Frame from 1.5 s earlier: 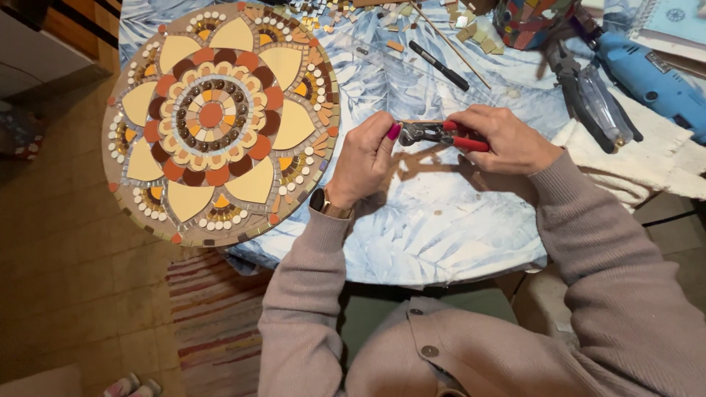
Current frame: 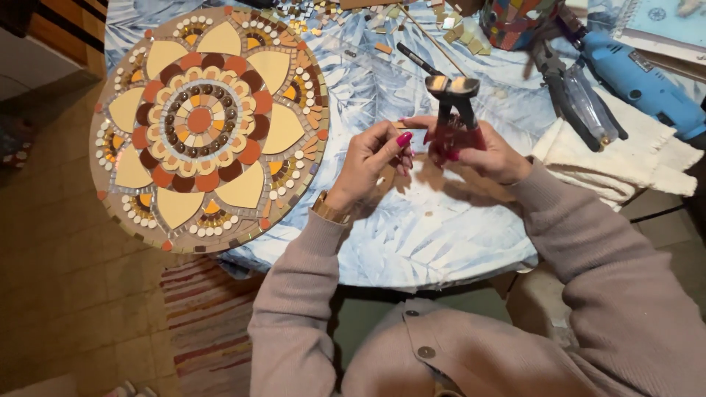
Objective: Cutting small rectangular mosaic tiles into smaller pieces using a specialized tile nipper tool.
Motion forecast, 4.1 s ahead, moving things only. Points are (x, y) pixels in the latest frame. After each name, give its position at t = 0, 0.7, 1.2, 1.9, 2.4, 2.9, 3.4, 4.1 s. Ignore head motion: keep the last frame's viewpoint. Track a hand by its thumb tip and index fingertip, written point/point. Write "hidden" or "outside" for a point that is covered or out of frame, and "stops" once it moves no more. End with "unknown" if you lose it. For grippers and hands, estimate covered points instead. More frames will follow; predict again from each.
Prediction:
red-handled tile nipper: (456, 112) (446, 119) (447, 126) (440, 128) (431, 131) (429, 144) stops
small mosaic tile piece: (399, 127) (406, 136) hidden hidden hidden (383, 141) stops
left hand: (402, 135)/(401, 147) (400, 135)/(388, 116) (411, 144)/(397, 132) (397, 136)/(403, 148) (379, 124)/(380, 140) (382, 126)/(380, 141) stops
right hand: (452, 154)/(431, 136) (430, 164)/(424, 136) (422, 168)/(425, 133) (432, 144)/(433, 127) (451, 148)/(443, 124) (455, 158)/(438, 128) stops

